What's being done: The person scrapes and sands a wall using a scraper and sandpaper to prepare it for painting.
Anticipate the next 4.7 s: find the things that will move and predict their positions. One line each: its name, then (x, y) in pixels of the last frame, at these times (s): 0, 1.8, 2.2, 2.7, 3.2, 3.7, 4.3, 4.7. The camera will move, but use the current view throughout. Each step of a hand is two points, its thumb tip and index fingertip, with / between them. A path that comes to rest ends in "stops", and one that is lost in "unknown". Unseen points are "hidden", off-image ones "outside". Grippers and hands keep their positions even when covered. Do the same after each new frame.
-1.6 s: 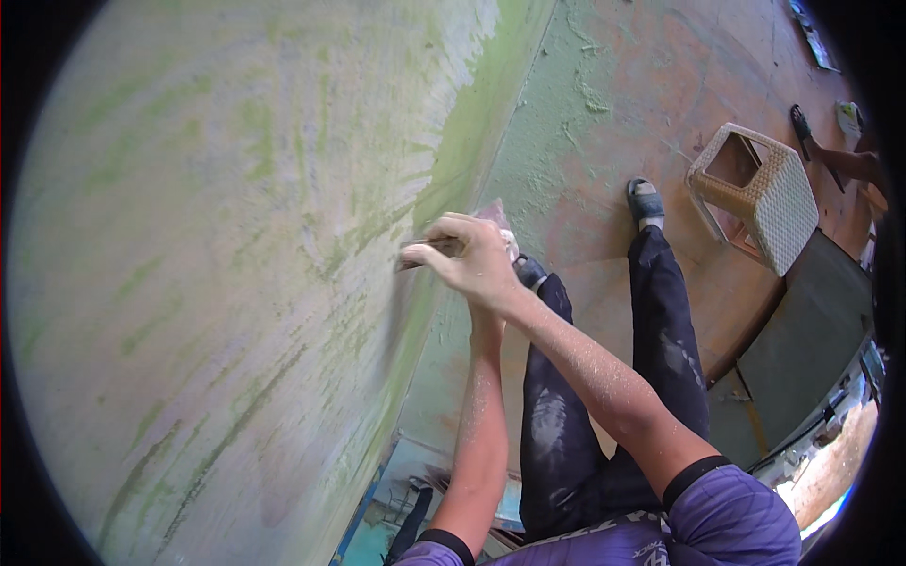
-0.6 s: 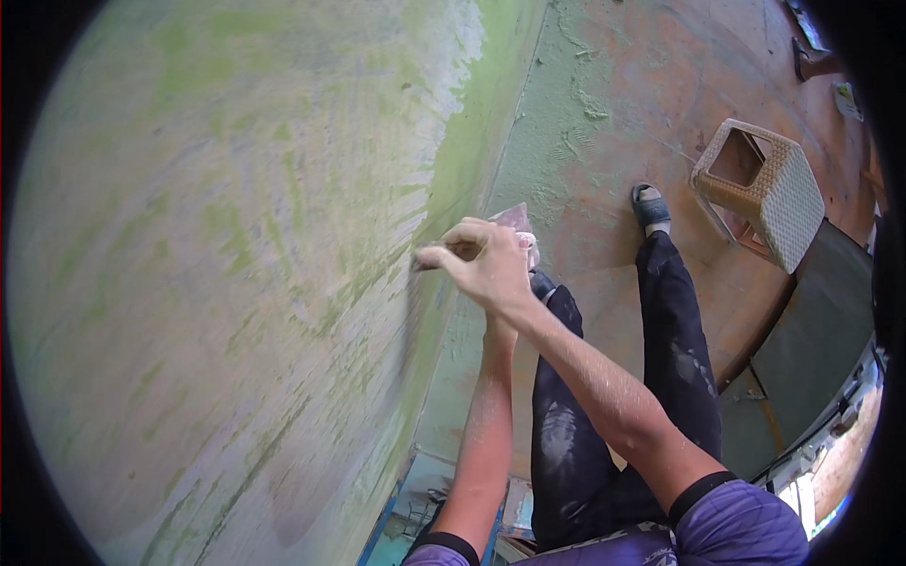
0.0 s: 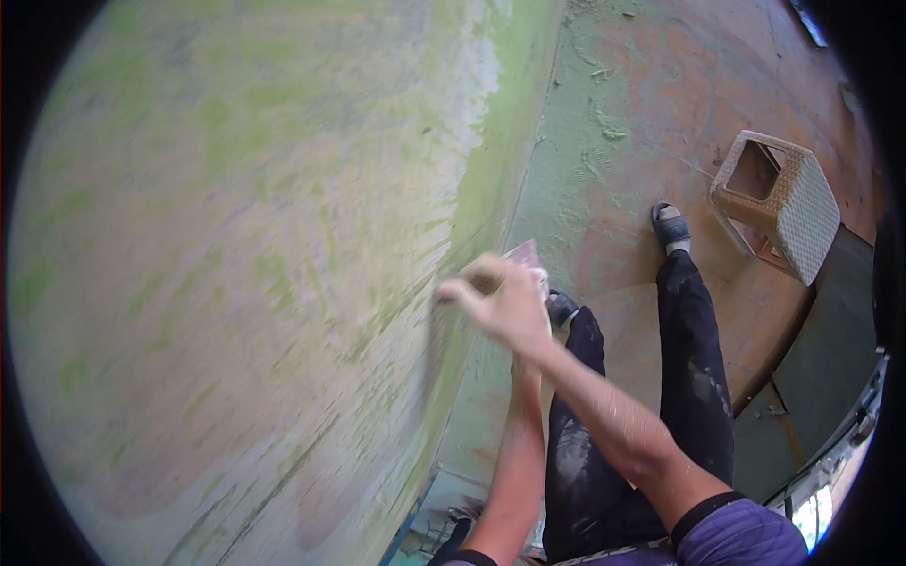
metal paint scraper: (483, 286) (466, 330) (630, 391) (718, 492) (645, 466) hidden hidden hidden
reddish sandpaper piece: (525, 258) (522, 307) (552, 437) (583, 491) outside outside outside outside
left hand: (514, 276)/(493, 268) (524, 360)/(517, 348) (557, 438)/(527, 435) (589, 496)/(571, 484) outside outside outside outside
right hand: (440, 297)/(455, 293) (430, 345)/(447, 338) (589, 372)/(599, 377) (715, 495)/(712, 482) (616, 482)/(601, 458) unknown

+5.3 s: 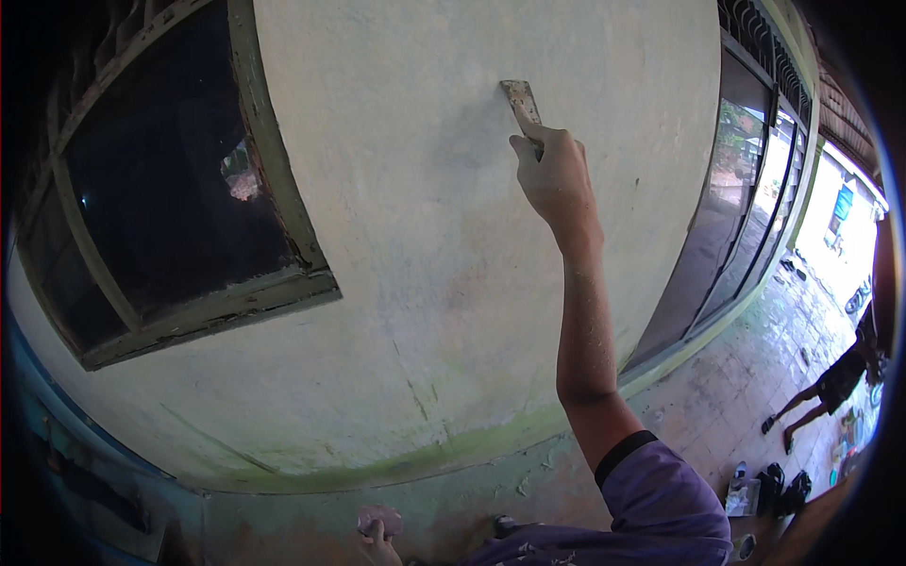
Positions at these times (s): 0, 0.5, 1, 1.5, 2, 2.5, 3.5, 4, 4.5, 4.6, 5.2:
metal paint scraper: (529, 123) (531, 146) (565, 112) (559, 192) (533, 500) (539, 483) (460, 389) (453, 372) (468, 382) (473, 379) (482, 362)
reddish sandpaper piece: (379, 521) (383, 514) (399, 508) (417, 508) (490, 531) (534, 524) (483, 418) (481, 403) (493, 415) (500, 413) (512, 396)
left hand: (383, 523)/(369, 516) (384, 516)/(374, 509) (399, 511)/(385, 504) (420, 513)/(403, 505) (487, 529)/(475, 521) (529, 521)/(531, 515) (466, 415)/(470, 410) (463, 405)/(464, 399) (478, 408)/(478, 406) (484, 405)/(482, 403) (498, 390)/(497, 384)
right hand: (521, 147)/(528, 127) (525, 161)/(526, 144) (556, 141)/(559, 130) (545, 228)/(562, 235) (532, 503)/(530, 498) (533, 474)/(533, 479) (452, 377)/(471, 380) (446, 362)/(469, 372) (455, 361)/(476, 374) (465, 359)/(486, 371) (480, 347)/(494, 362)

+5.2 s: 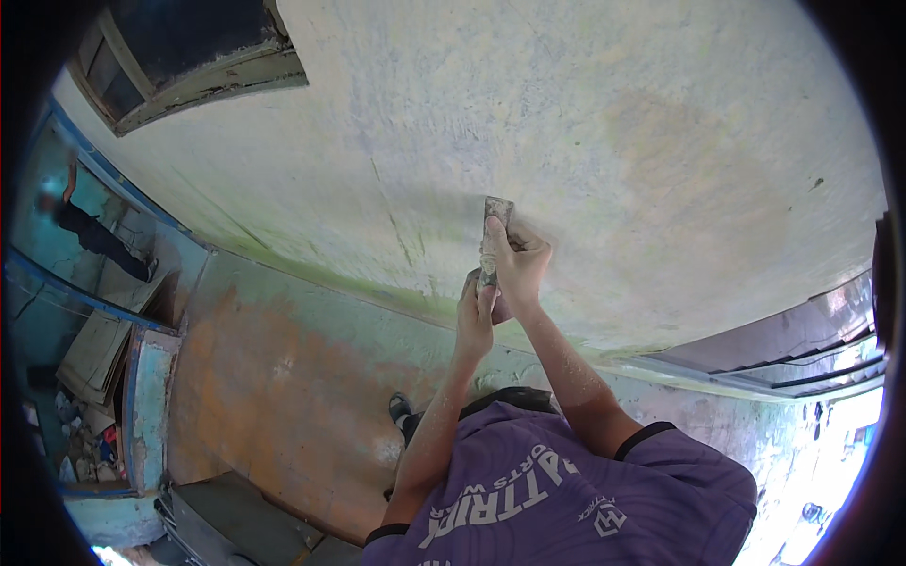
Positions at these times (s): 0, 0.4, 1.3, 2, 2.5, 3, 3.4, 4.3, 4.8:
metal paint scraper: (491, 245) (523, 237) (535, 252) (569, 238) (560, 245) (558, 236) (562, 203) (434, 130) (453, 202)
reddish sandpaper piece: (500, 306) (522, 308) (530, 321) (554, 310) (546, 315) (498, 310) (427, 351) (339, 353) (318, 356)
left hand: (488, 289)/(496, 280) (512, 284)/(513, 271) (525, 292)/(526, 281) (550, 286)/(544, 273) (544, 292)/(540, 277) (493, 310)/(496, 308) (428, 356)/(415, 341) (337, 362)/(326, 352) (320, 367)/(315, 354)
right hand: (496, 226)/(502, 255) (530, 213)/(523, 236) (547, 217)/(541, 245) (588, 208)/(574, 234) (578, 216)/(564, 242) (564, 197)/(548, 227) (565, 167)/(549, 198) (426, 78)/(427, 121) (459, 150)/(448, 184)

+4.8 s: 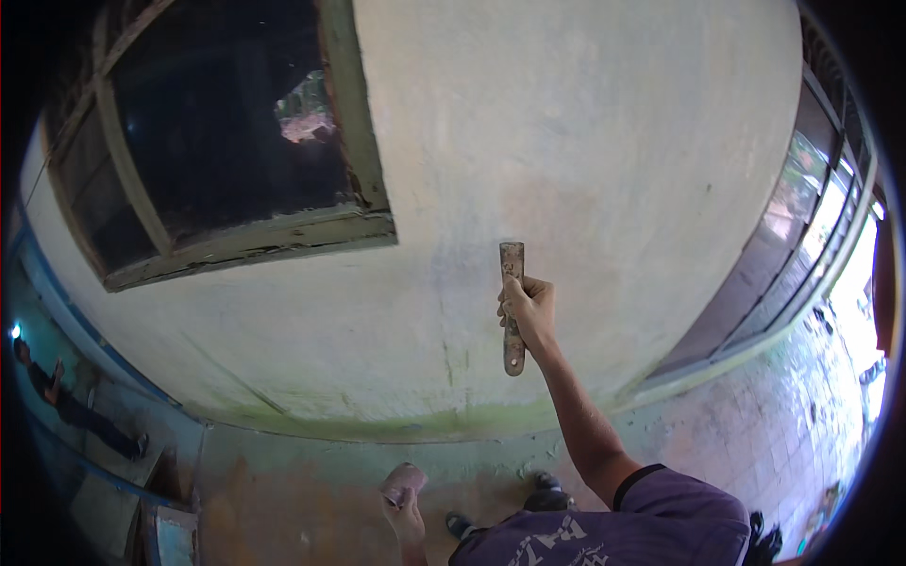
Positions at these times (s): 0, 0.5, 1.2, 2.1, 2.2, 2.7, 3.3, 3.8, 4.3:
metal paint scraper: (512, 308) (565, 426) (694, 236) (654, 386) (648, 411) (671, 445) (628, 412) (592, 425) (587, 415)
reddish sandpaper piece: (403, 483) (375, 446) (507, 443) (528, 484) (540, 491) (559, 478) (589, 517) (593, 455) (576, 435)
left hand: (411, 491)/(399, 483) (378, 456)/(361, 439) (509, 451)/(498, 440) (536, 498)/(523, 488) (548, 507)/(536, 495) (561, 496)/(554, 481) (587, 519)/(586, 518) (600, 456)/(592, 452) (587, 432)/(581, 430)
right hand: (508, 273)/(503, 298) (569, 402)/(561, 410) (688, 243)/(699, 206) (650, 385)/(652, 364) (645, 404)/(647, 387) (667, 433)/(667, 433) (620, 406)/(622, 406) (594, 407)/(594, 409) (590, 401)/(589, 405)

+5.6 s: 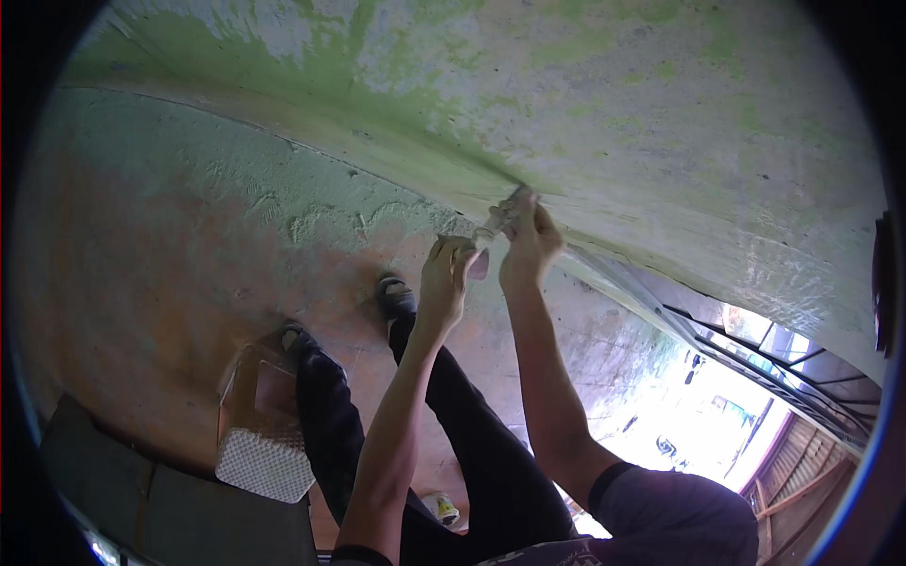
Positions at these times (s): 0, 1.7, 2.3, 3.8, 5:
metal paint scraper: (495, 222) (512, 233) (450, 219) (444, 206) (412, 185)
reddish sandpaper piece: (477, 263) (481, 287) (434, 277) (421, 271) (391, 251)
left hand: (463, 259)/(463, 255) (466, 275)/(470, 261) (437, 266)/(446, 250) (418, 246)/(418, 240) (379, 229)/(384, 222)
right hand: (518, 198)/(504, 198) (525, 203)/(513, 208) (489, 198)/(483, 204) (473, 171)/(464, 179) (434, 150)/(430, 157)

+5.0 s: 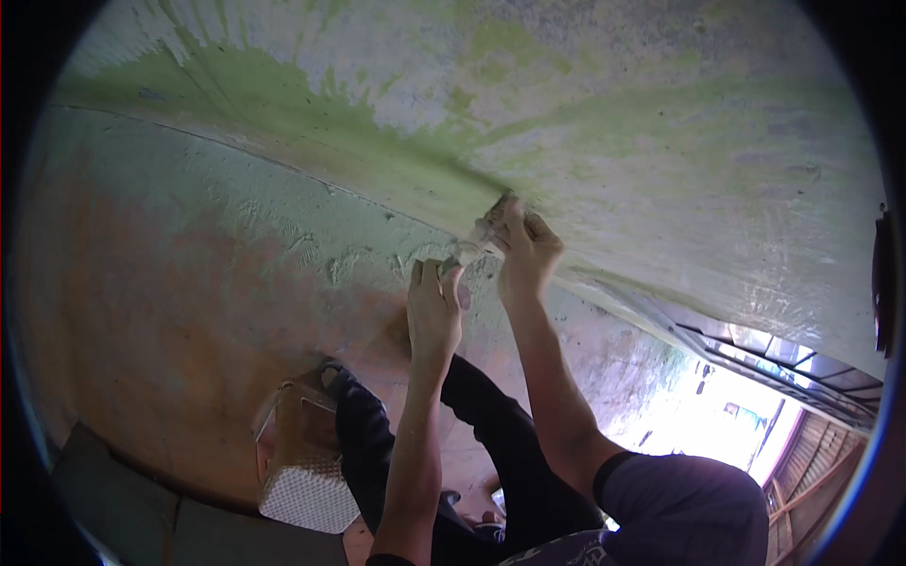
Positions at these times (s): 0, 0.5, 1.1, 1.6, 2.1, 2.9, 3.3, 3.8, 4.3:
metal paint scraper: (481, 235) (475, 222) (441, 227) (484, 222) (473, 224) (535, 286) (525, 516) outside hidden
reddish sandpaper piece: (462, 294) (458, 284) (435, 289) (471, 286) (457, 282) (528, 327) (437, 549) outside hidden
left hand: (451, 275)/(453, 268) (445, 260)/(446, 259) (428, 270)/(428, 263) (458, 272)/(456, 257) (443, 262)/(445, 255) (507, 325)/(504, 326) (443, 555)/(435, 541) outside unknown
right hand: (505, 205)/(496, 210) (502, 191)/(491, 195) (478, 196)/(471, 202) (508, 191)/(500, 195) (495, 193)/(489, 196) (572, 272)/(558, 271) (521, 501)/(510, 503) outside unknown

